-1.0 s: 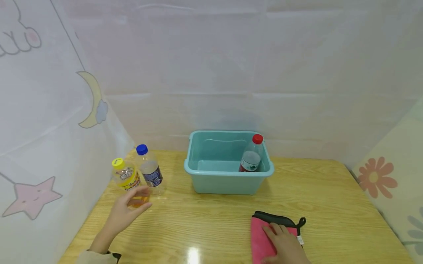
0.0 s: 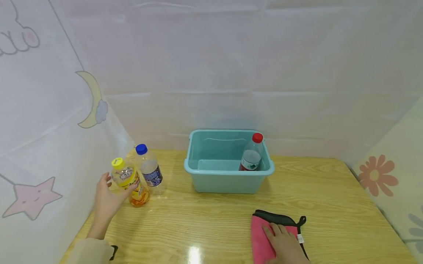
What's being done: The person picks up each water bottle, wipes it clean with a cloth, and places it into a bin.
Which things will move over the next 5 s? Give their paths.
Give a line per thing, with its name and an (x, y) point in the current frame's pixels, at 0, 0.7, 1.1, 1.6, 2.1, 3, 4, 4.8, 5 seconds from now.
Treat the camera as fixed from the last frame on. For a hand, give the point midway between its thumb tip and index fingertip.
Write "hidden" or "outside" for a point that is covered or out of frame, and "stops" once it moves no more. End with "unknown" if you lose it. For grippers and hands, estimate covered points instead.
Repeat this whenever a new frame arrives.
yellow-capped bottle with yellow label: (131, 183) (131, 183) (131, 188) (134, 189) (144, 191) (164, 191) (192, 195) (218, 206) (221, 208)
pink cloth with black trim: (273, 235) (273, 234) (274, 233) (274, 229) (277, 224) (276, 222) (271, 216) (269, 214) (267, 212)
left hand: (123, 179) (126, 180) (127, 183) (131, 184) (144, 186) (167, 187) (196, 192) (222, 202) (226, 203)
right hand: (267, 248) (267, 241) (270, 233) (278, 221) (282, 216) (282, 212) (278, 208) (276, 206) (274, 204)

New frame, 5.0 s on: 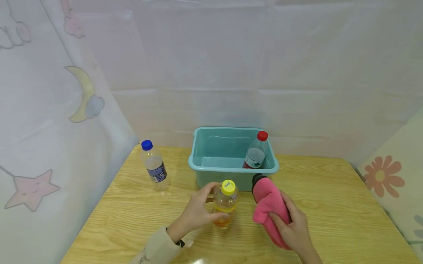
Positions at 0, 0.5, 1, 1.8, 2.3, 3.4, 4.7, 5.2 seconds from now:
pink cloth with black trim: (271, 210) (263, 208) (254, 207) (250, 212) (248, 222) (252, 221) (254, 211) (255, 210)
right hand: (278, 203) (270, 201) (261, 202) (255, 205) (251, 209) (256, 208) (258, 198) (259, 198)

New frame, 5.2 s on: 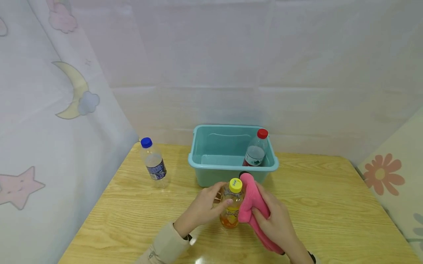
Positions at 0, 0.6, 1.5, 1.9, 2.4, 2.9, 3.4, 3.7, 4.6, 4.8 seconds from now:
pink cloth with black trim: (254, 208) (248, 205) (246, 215) (244, 220) (243, 229) (243, 230) (250, 224) (253, 217) (250, 206) (250, 206)
right hand: (258, 196) (254, 199) (255, 206) (252, 209) (249, 212) (249, 212) (256, 209) (261, 205) (256, 197) (257, 197)

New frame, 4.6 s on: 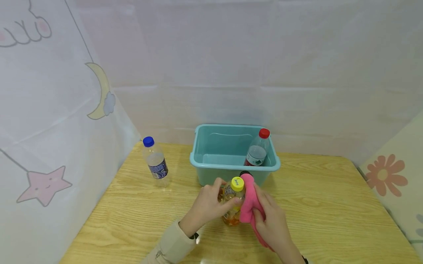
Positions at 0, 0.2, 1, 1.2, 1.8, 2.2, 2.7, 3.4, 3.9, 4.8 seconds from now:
pink cloth with black trim: (251, 206) (251, 206) (249, 204) (249, 203) (248, 207) (246, 214) (244, 218) (244, 226) (249, 218) (255, 207)
right hand: (258, 197) (258, 196) (257, 196) (257, 196) (257, 199) (256, 205) (253, 209) (251, 209) (258, 205) (263, 196)

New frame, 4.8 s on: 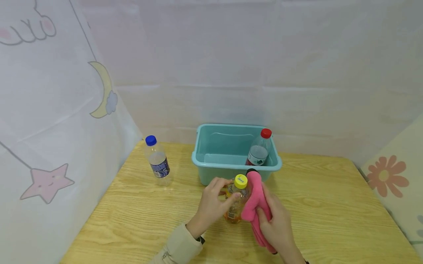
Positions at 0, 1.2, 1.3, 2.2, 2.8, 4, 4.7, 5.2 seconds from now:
pink cloth with black trim: (257, 207) (254, 198) (254, 198) (251, 208) (248, 214) (253, 221) (267, 217) (266, 214)
right hand: (265, 196) (260, 191) (260, 191) (260, 199) (257, 203) (260, 206) (273, 202) (272, 199)

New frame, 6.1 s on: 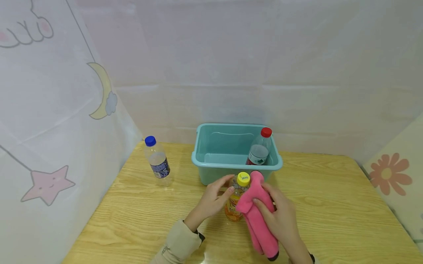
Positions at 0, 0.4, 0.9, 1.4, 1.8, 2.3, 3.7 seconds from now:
pink cloth with black trim: (257, 213) (256, 213) (251, 216) (247, 217) (244, 219) (241, 225) (257, 216)
right hand: (262, 193) (259, 193) (259, 198) (258, 204) (256, 207) (252, 211) (264, 201)

